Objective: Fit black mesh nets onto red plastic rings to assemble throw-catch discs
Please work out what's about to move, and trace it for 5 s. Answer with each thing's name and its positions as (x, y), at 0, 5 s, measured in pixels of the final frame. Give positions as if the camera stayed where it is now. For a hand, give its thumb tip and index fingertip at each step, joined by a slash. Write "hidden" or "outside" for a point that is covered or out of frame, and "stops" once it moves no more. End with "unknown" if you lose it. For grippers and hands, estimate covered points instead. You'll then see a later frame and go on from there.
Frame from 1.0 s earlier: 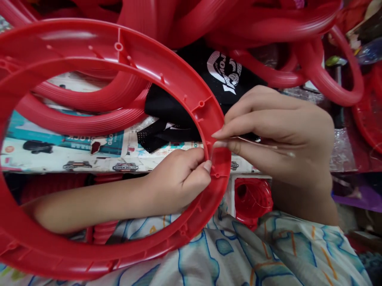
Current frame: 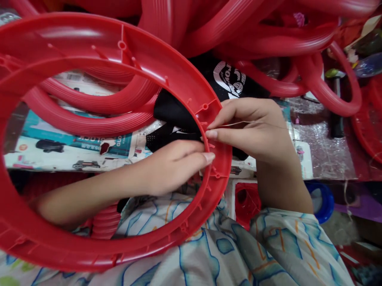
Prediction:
red plastic ring half: (110, 44) (194, 86)
left hand: (217, 154)/(207, 171) (217, 134)/(214, 140)

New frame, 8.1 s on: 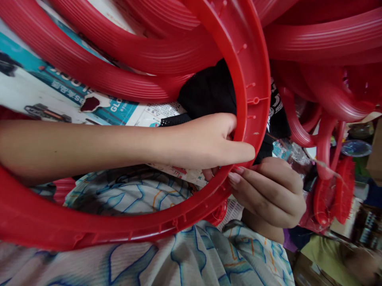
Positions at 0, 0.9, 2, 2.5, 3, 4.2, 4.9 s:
red plastic ring half: (251, 79) (252, 81) (250, 81) (247, 80) (233, 47) outside outside
thin LED light wire: (310, 157) (307, 155) hidden hidden hidden (348, 90) (222, 52)
left hand: (247, 154)/(241, 160) (248, 155)/(244, 160) (241, 161)/(241, 162) (236, 154)/(241, 155) (241, 161)/(244, 159) (263, 167)/(248, 159) (255, 162)/(250, 143)

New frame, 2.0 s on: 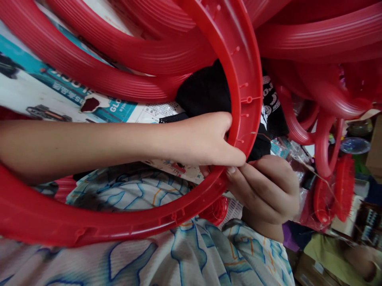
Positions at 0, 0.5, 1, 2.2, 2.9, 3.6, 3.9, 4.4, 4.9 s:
red plastic ring half: (245, 79) (242, 79) (228, 46) outside outside outside (191, 2) outside (197, 8)
thin LED light wire: hidden hidden hidden (339, 86) (217, 51) (243, 159) (277, 155) (257, 154) (290, 147)
left hand: (238, 158)/(238, 159) (234, 151)/(238, 152) (238, 158)/(242, 156) (260, 163)/(246, 156) (252, 159)/(248, 140) (221, 189)/(228, 172) (232, 184)/(231, 176) (230, 178)/(226, 177) (238, 192)/(226, 181)

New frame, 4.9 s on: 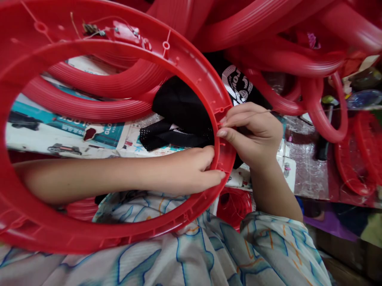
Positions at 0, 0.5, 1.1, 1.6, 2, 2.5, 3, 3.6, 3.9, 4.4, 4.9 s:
red plastic ring half: (137, 40) (116, 35) (105, 33) (124, 36) (137, 37) (148, 37) (166, 57) (158, 59) (153, 54) (147, 41) (156, 45)
thin LED light wire: (251, 116) (255, 108) (212, 129) (259, 79) (236, 123) (219, 128) (217, 132) (225, 138) (223, 134) (311, 138) (299, 118)
left hand: (227, 172)/(217, 167) (221, 145)/(219, 150) (209, 174)/(203, 173) (224, 157)/(220, 149) (220, 155)/(222, 152) (226, 142)/(219, 153) (214, 143)/(213, 159) (226, 153)/(225, 161) (227, 156)/(225, 164) (240, 161)/(232, 173) (250, 135)/(240, 138)
right hand: (213, 132)/(219, 132) (214, 126)/(220, 126) (206, 135)/(212, 133) (208, 132)/(214, 135) (216, 130)/(220, 133) (217, 125)/(220, 130) (215, 137)/(219, 133) (229, 136)/(223, 132) (222, 136)/(222, 136) (229, 137)/(236, 129) (225, 133)/(231, 124)

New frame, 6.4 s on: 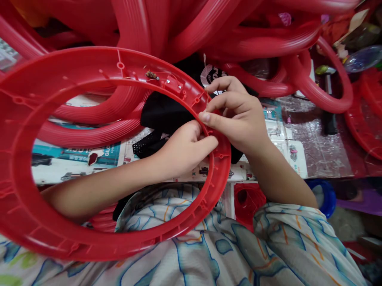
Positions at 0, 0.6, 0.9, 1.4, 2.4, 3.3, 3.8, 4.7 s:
red plastic ring half: (113, 65) (96, 58) (107, 71) (108, 69) (102, 71) (119, 61) (105, 70) (111, 71)
thin LED light wire: (204, 107) (190, 122) (190, 123) (191, 124) (200, 134) (196, 112) (204, 118) (208, 121)
left hand: (217, 139)/(220, 138) (200, 168)/(202, 169) (206, 172)/(207, 170) (209, 147)/(206, 151) (210, 159)/(213, 160) (226, 167)/(223, 174) stops
right hand: (199, 115)/(203, 115) (187, 134)/(192, 134) (186, 130)/(192, 131) (189, 125)/(193, 128) (193, 130)/(199, 122) (199, 130)/(207, 120) (201, 127)/(203, 116) (208, 126)/(208, 123)

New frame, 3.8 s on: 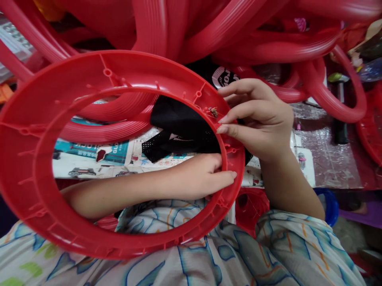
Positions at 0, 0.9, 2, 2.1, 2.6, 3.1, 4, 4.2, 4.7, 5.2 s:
red plastic ring half: (122, 70) (127, 71) (130, 76) (130, 78) (122, 76) (120, 79) (117, 79) (119, 76) (116, 81) (108, 73)
thin LED light wire: (218, 123) (220, 126) (212, 121) (212, 124) (214, 126) (211, 121) (217, 138) (219, 133) (212, 123) (218, 128)
left hand: (234, 176)/(234, 180) (232, 174)/(232, 178) (234, 173)/(229, 167) (236, 165)/(227, 154) (229, 147)/(221, 130) (228, 148)/(223, 131) (225, 145)/(216, 129) (225, 142)/(216, 127) (223, 124)/(219, 126) (221, 122)/(221, 123)
right hand: (213, 131)/(218, 121) (220, 131)/(221, 128) (216, 129)/(208, 118) (215, 130)/(208, 122) (219, 128)/(213, 118) (217, 128)/(211, 125) (227, 131)/(226, 135) (228, 134)/(226, 139) (219, 138)/(216, 141) (224, 126)/(226, 128)

